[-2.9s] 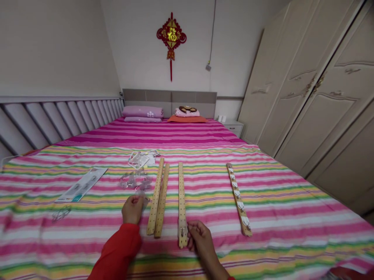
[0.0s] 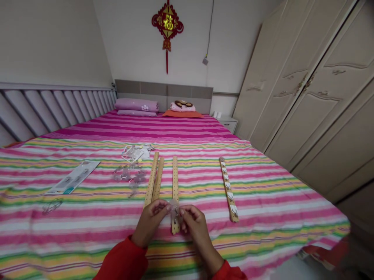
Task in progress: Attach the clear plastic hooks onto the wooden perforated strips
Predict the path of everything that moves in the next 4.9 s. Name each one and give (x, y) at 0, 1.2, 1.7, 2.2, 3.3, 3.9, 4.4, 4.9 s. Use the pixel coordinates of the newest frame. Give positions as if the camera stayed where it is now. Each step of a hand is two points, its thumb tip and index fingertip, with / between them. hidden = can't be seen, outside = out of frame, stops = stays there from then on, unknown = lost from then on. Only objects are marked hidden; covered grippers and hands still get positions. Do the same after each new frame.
clear plastic adhesive hook: (174, 207) (176, 196) (176, 199) (176, 200) stops
left hand: (172, 206)/(169, 207) (174, 195)/(173, 194) (174, 196)/(173, 195) (172, 196)/(173, 196) (173, 195)/(173, 195) (172, 195)/(172, 194) stops
right hand: (181, 209)/(180, 211) (180, 200)/(182, 206) (180, 201)/(182, 207) (179, 200)/(182, 206) (181, 203)/(181, 205) stops

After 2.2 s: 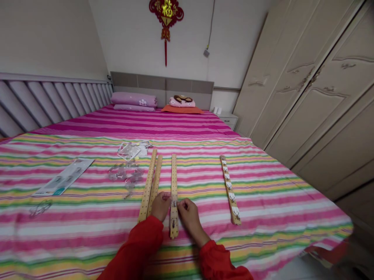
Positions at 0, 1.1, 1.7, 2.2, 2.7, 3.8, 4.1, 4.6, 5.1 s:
left hand: (171, 197)/(171, 197) (171, 196)/(171, 196) (170, 196)/(170, 195) (169, 199)/(170, 195) (170, 196)/(168, 193) (163, 193)/(162, 189) (127, 197)/(124, 195) (126, 199)/(123, 198) (122, 200)/(121, 201)

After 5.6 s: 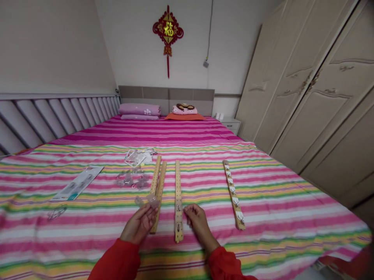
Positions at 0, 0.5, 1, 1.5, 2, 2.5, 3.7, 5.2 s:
clear plastic adhesive hook: (152, 202) (173, 210) (179, 207) (178, 199) (179, 188) (179, 190) (179, 187) (179, 191)
left hand: (151, 207)/(150, 204) (170, 204)/(167, 207) (178, 207)/(176, 210) (177, 198)/(174, 193) (179, 188)/(174, 186) (178, 189)/(174, 187) (178, 187)/(176, 189) (176, 190)/(175, 191)
right hand: (185, 206)/(187, 211) (179, 213)/(183, 210) (183, 209)/(184, 213) (184, 198)/(184, 202) (182, 191)/(183, 195) (182, 193)/(182, 196) (187, 185)/(186, 190) (182, 193)/(184, 197)

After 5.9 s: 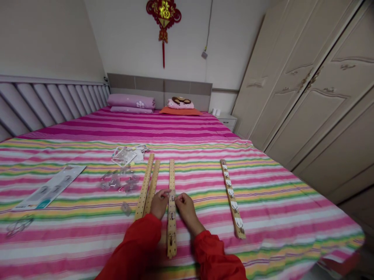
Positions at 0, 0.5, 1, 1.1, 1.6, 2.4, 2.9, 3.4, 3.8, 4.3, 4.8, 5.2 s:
perforated wooden strip: (172, 205) (172, 206) (172, 205) (172, 206) (173, 220) stops
clear plastic adhesive hook: (172, 196) (172, 197) (172, 197) (172, 198) (173, 210) stops
clear plastic adhesive hook: (126, 208) (126, 208) (126, 208) (126, 208) (126, 208) (124, 208) (141, 212) (160, 229) (166, 229) (173, 200) (173, 192) (172, 192)
left hand: (169, 196)/(170, 192) (171, 196)/(172, 190) (171, 197)/(172, 191) (171, 197)/(172, 192) (169, 212)/(172, 200) (131, 208)/(124, 197) (137, 219)/(141, 194) (155, 219)/(169, 206) (164, 217)/(177, 208) (173, 199)/(171, 197) (172, 192)/(169, 193) (171, 192)/(169, 193)
right hand: (176, 198)/(178, 202) (175, 199)/(177, 201) (174, 200)/(172, 200) (174, 200)/(172, 201) (174, 213)/(171, 213) (177, 212)/(176, 211) (181, 209)/(180, 209) (173, 220)/(171, 219) (171, 230)/(172, 231) (178, 198)/(180, 204) (177, 194)/(178, 197) (176, 193)/(177, 197)

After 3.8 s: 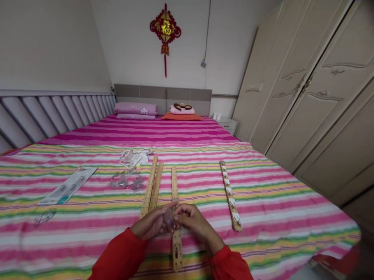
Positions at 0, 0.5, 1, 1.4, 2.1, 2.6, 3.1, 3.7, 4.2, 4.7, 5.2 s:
clear plastic adhesive hook: (170, 217) (176, 195) (175, 190) stops
left hand: (168, 207)/(179, 202) (175, 193)/(174, 193) (175, 190)/(172, 190) (174, 190)/(172, 191) (173, 189)/(172, 191) (173, 189)/(172, 190) (173, 189)/(172, 190) (173, 190)/(170, 189) (161, 188)/(160, 187) (130, 187)/(130, 183) (127, 186)/(127, 186)
right hand: (174, 216)/(175, 219) (180, 193)/(182, 199) (179, 191)/(180, 194) (178, 191)/(179, 194) (179, 191)/(180, 194) (178, 191)/(179, 194) (179, 190)/(180, 194) (178, 191)/(180, 194) (181, 189)/(182, 196) stops

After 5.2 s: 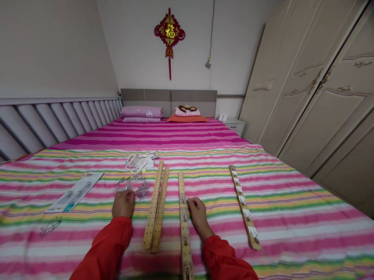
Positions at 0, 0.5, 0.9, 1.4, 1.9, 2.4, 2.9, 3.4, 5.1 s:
clear plastic adhesive hook: (128, 191) (129, 195) (160, 200) (183, 198) (183, 190) (181, 183) (182, 186) stops
left hand: (132, 193)/(133, 193) (128, 197)/(128, 197) (159, 199)/(157, 196) (182, 196)/(178, 197) (182, 187)/(180, 190) (181, 185)/(179, 188) (182, 186)/(179, 187) (181, 185)/(179, 188) (180, 187)/(179, 182)
right hand: (189, 198)/(190, 206) (189, 198)/(190, 206) (190, 198)/(190, 204) (191, 197)/(189, 202) (186, 190)/(187, 194) (185, 186)/(186, 190) stops

